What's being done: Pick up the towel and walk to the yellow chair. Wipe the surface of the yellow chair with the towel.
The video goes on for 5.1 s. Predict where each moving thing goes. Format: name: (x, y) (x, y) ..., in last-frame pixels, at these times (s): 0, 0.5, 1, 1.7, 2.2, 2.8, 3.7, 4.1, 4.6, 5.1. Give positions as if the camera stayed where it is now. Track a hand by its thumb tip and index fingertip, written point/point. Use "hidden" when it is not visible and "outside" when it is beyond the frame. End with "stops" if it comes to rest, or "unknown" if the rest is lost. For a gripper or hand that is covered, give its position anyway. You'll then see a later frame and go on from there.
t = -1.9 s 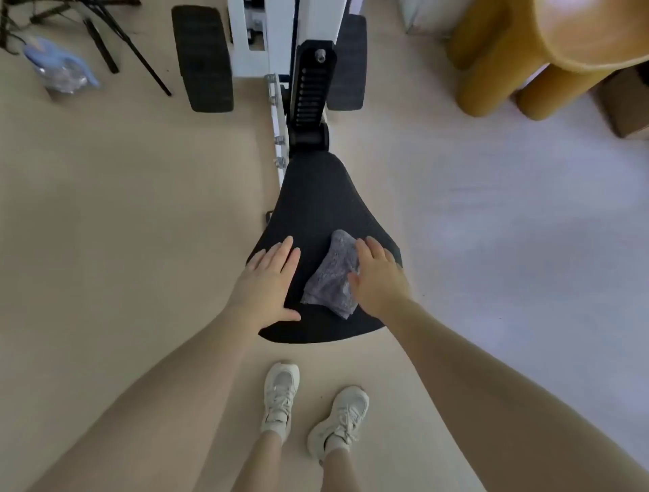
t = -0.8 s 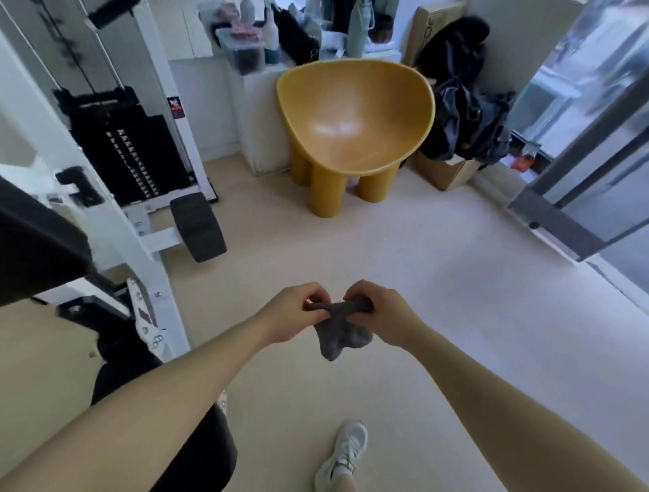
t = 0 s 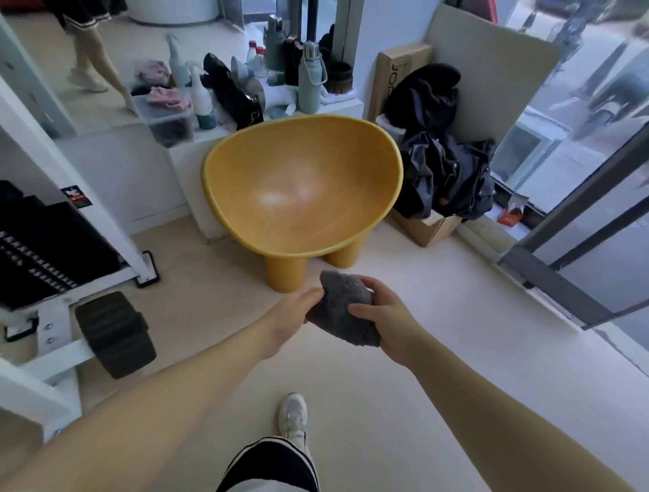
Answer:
small gray towel: (343, 307) (328, 196) (307, 189) (254, 227) (256, 238) (244, 231) (248, 227) (246, 218) (257, 234) (263, 235)
left hand: (322, 289)/(339, 290) (327, 201)/(330, 186) (284, 201)/(273, 208) (257, 236)/(239, 232) (257, 238)/(244, 231) (254, 239)/(242, 234) (257, 239)/(245, 233) (257, 238)/(247, 232) (258, 238)/(242, 233) (268, 243)/(245, 230)
right hand: (349, 309)/(346, 282) (321, 190)/(330, 168) (306, 187)/(300, 181) (258, 223)/(250, 219) (263, 235)/(253, 238) (251, 233)/(243, 230) (250, 228)/(245, 228) (249, 218)/(244, 215) (263, 235)/(257, 235) (269, 235)/(263, 235)

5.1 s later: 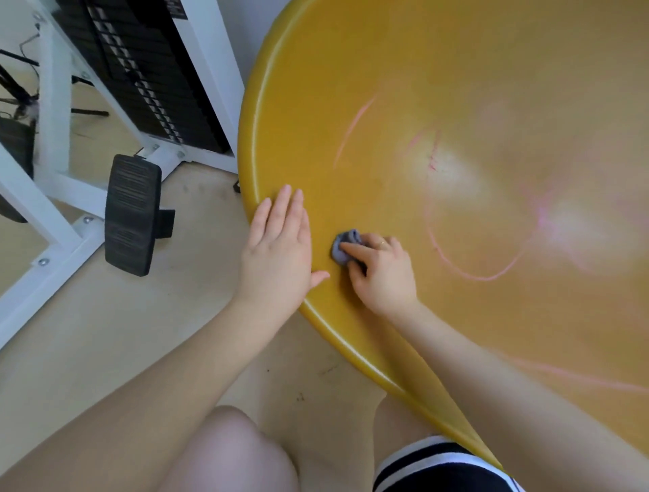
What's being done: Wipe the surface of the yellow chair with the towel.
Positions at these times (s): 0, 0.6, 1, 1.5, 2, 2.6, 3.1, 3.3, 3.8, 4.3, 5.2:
small gray towel: (347, 248) (366, 238) (364, 256) (364, 306) (381, 288) (393, 257) (420, 212) (394, 276) (422, 238) (443, 236) (424, 311)
left hand: (321, 276)/(294, 205) (349, 287)/(331, 213) (349, 310)/(346, 240) (348, 322)/(360, 249) (348, 323)/(361, 248) (353, 324)/(379, 248) (375, 289)/(380, 246) (377, 293)/(391, 220) (383, 301)/(392, 227) (386, 301)/(400, 238) (400, 319)/(421, 245)
right hand: (353, 259)/(344, 247) (374, 243)/(357, 232) (369, 258)/(357, 245) (366, 321)/(354, 306) (382, 297)/(375, 288) (401, 267)/(386, 259) (429, 226)/(415, 209) (409, 288)/(389, 283) (430, 243)/(415, 235) (451, 241)/(437, 238) (441, 331)/(417, 316)

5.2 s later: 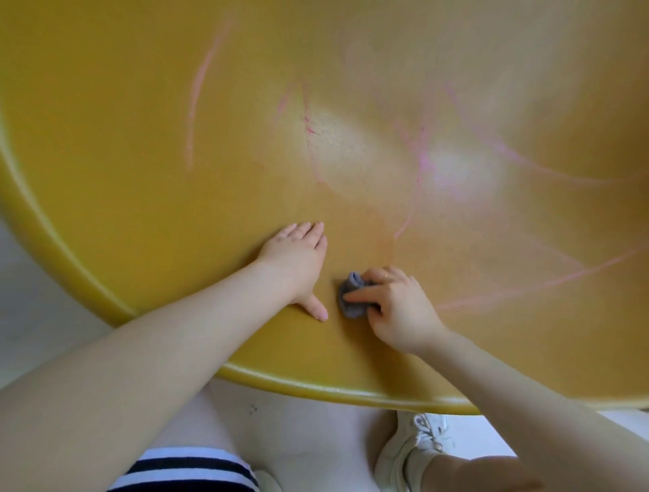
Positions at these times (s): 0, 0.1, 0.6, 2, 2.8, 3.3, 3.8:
small gray towel: (352, 295) (354, 300) (345, 278) (398, 356) (408, 285) (403, 299) (389, 251)
left hand: (331, 314)/(327, 224) (331, 317)/(328, 225) (323, 338)/(328, 230) (360, 350)/(363, 263) (389, 337)/(369, 250) (387, 334)/(349, 248) (364, 316)/(352, 238)
right hand: (374, 310)/(346, 302) (375, 316)/(345, 311) (358, 291)/(335, 279) (416, 384)/(384, 373) (426, 291)/(396, 296) (430, 313)/(404, 305) (404, 263)/(391, 259)

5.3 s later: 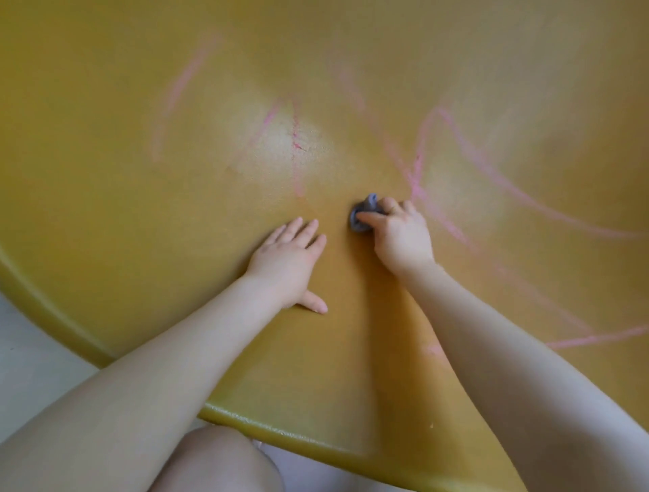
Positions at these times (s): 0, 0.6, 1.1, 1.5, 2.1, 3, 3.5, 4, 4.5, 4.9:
small gray towel: (364, 214) (385, 213) (381, 281) (380, 297) (398, 356) (452, 326) (411, 349) (419, 364) (396, 305) (409, 213)
left hand: (330, 305)/(326, 226) (338, 308)/(335, 227) (341, 308)/(337, 227) (342, 308)/(335, 227) (365, 393)/(361, 293) (365, 425)/(359, 318) (361, 431)/(353, 335) (369, 356)/(355, 260) (367, 331)/(362, 238) (365, 323)/(356, 228)
right hand: (378, 223)/(360, 220) (395, 218)/(386, 218) (394, 288)/(376, 283) (396, 302)/(375, 291) (412, 367)/(388, 353) (462, 333)/(440, 312) (425, 366)/(405, 355) (444, 379)/(409, 370) (411, 320)/(398, 311) (423, 221)/(412, 209)

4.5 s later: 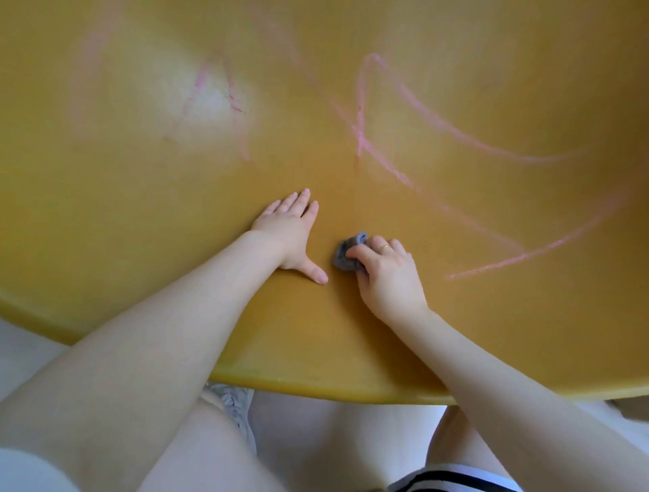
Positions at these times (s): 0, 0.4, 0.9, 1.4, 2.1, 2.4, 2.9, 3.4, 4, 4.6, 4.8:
small gray towel: (351, 253) (357, 165) (370, 169) (368, 256) (438, 235) (423, 293) (444, 253) (480, 272) (513, 261) (542, 242) (508, 267)
left hand: (327, 281)/(314, 195) (325, 273)/(307, 186) (327, 270)/(310, 184) (330, 268)/(314, 185) (370, 324)/(363, 241) (372, 323)/(364, 241) (369, 324)/(359, 244) (370, 324)/(359, 245) (396, 331)/(404, 254) (409, 339)/(395, 254) (410, 338)/(396, 252)
right hand: (365, 263)/(354, 258) (371, 171)/(360, 162) (382, 172)/(370, 163) (385, 263)/(372, 261) (448, 239)/(431, 233) (437, 298)/(419, 286) (451, 257)/(440, 241) (482, 274)/(471, 266) (526, 266)/(503, 251) (557, 245)/(536, 233) (517, 278)/(504, 263)

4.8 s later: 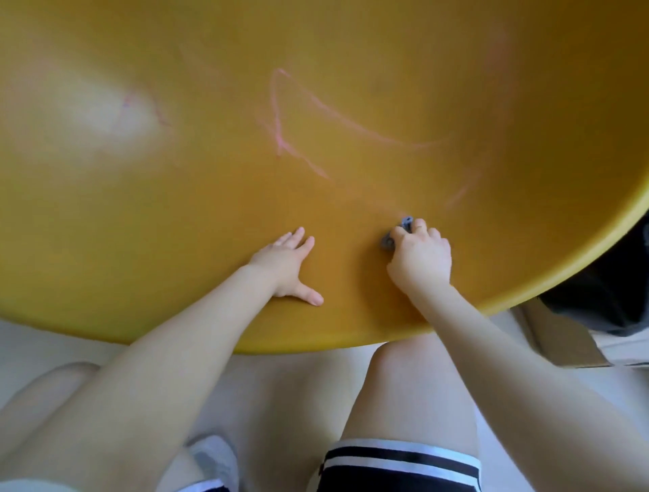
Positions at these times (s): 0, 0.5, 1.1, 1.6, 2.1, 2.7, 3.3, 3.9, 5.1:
small gray towel: (398, 234) (490, 218) (465, 221) (470, 185) (432, 187) (403, 201) (365, 191) (368, 171) (482, 134)
left hand: (322, 302)/(313, 233) (325, 302)/(335, 225) (320, 282)/(341, 230) (342, 244)/(382, 171) (343, 246)/(380, 175) (345, 243)/(369, 162) (318, 239)/(301, 172) (319, 238)/(302, 170) (361, 226)/(355, 154)
right hand: (401, 242)/(397, 232) (497, 228)/(498, 222) (473, 235)/(472, 222) (479, 203)/(475, 200) (440, 196)/(434, 196) (411, 210)/(403, 206) (375, 197)/(366, 189) (375, 178)/(370, 168) (490, 148)/(485, 157)

